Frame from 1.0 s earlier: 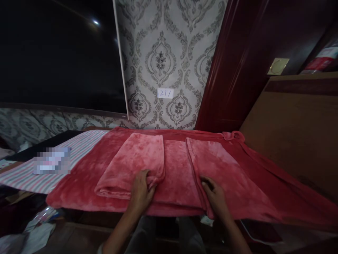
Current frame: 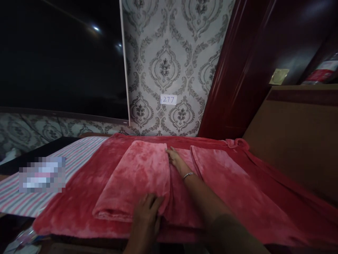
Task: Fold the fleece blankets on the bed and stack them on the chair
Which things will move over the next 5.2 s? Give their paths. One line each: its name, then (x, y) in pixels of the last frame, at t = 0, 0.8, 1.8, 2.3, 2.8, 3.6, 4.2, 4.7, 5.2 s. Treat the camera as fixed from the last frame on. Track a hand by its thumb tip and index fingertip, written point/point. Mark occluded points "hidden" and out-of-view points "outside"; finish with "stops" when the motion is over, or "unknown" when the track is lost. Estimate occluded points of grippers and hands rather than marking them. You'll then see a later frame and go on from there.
pink fleece blanket: (177, 185) (183, 187) (190, 189) (190, 189) (190, 192) (189, 180) (188, 183) (184, 185) (182, 188)
left hand: (153, 212)/(164, 198) (176, 216)/(185, 205) (145, 194)/(144, 177) (143, 197)/(144, 178) (116, 231)/(122, 198) (117, 224)/(116, 205) (118, 220)/(121, 199) (99, 225)/(107, 202) (103, 217)/(102, 200)

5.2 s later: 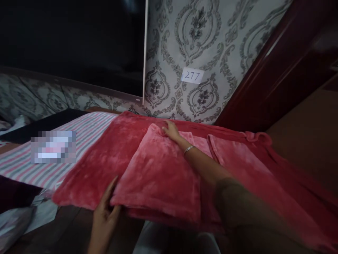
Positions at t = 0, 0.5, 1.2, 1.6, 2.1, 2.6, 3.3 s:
pink fleece blanket: (198, 176) (200, 177) (200, 177) (201, 173) (204, 170) (217, 175) (217, 175)
left hand: (120, 198)/(116, 180) (140, 150)/(138, 138) (157, 128)/(155, 124) (155, 127)/(152, 127) (153, 126)/(151, 126) (154, 130)/(147, 135) unknown

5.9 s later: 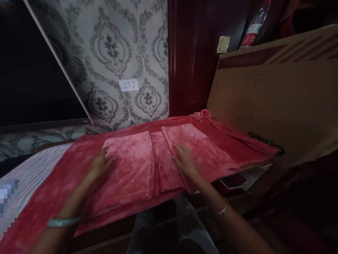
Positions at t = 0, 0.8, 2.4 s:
right hand: (172, 157)/(171, 146) (171, 172)/(169, 163) (213, 152)/(216, 149)

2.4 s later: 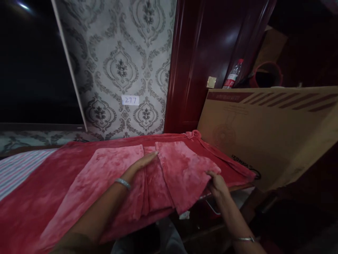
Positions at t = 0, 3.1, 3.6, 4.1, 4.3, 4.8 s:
pink fleece blanket: (148, 180) (116, 184) stops
left hand: (158, 153)/(160, 154) (89, 178)/(83, 169) (89, 162)/(91, 152) (110, 159)/(110, 154) (110, 158)/(110, 153) (102, 156)/(99, 153)
right hand: (203, 171)/(205, 169) (114, 183)/(112, 173) (95, 194)/(94, 178) unknown

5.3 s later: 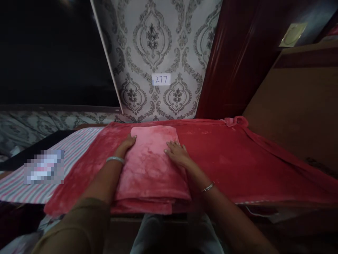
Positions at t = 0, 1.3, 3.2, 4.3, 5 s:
pink fleece blanket: (153, 164) (153, 164) (148, 163) (174, 124) (169, 158)
left hand: (135, 135)/(132, 133) (108, 185)/(105, 173) (105, 199)/(109, 181) (111, 137)/(119, 130) (126, 183)/(134, 172)
right hand: (163, 151)/(165, 143) (161, 181)/(155, 171) (137, 129)/(141, 129) (220, 125)/(219, 120) (214, 171)/(211, 162)

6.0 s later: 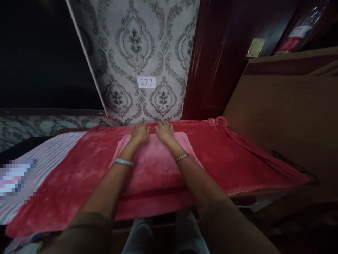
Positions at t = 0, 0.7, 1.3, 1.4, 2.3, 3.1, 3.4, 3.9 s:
left hand: (148, 129)/(147, 124) (147, 140)/(144, 138) (135, 140)/(133, 139) (134, 140)/(133, 139) (152, 153)/(153, 146) (145, 157)/(142, 148) (124, 161)/(122, 152) (155, 142)/(157, 137)
right hand: (156, 130)/(158, 125) (164, 141)/(165, 138) (173, 140)/(175, 136) (174, 140)/(175, 136) (155, 152)/(153, 144) (169, 155)/(169, 147) (184, 154)/(184, 147) (157, 144)/(154, 139)

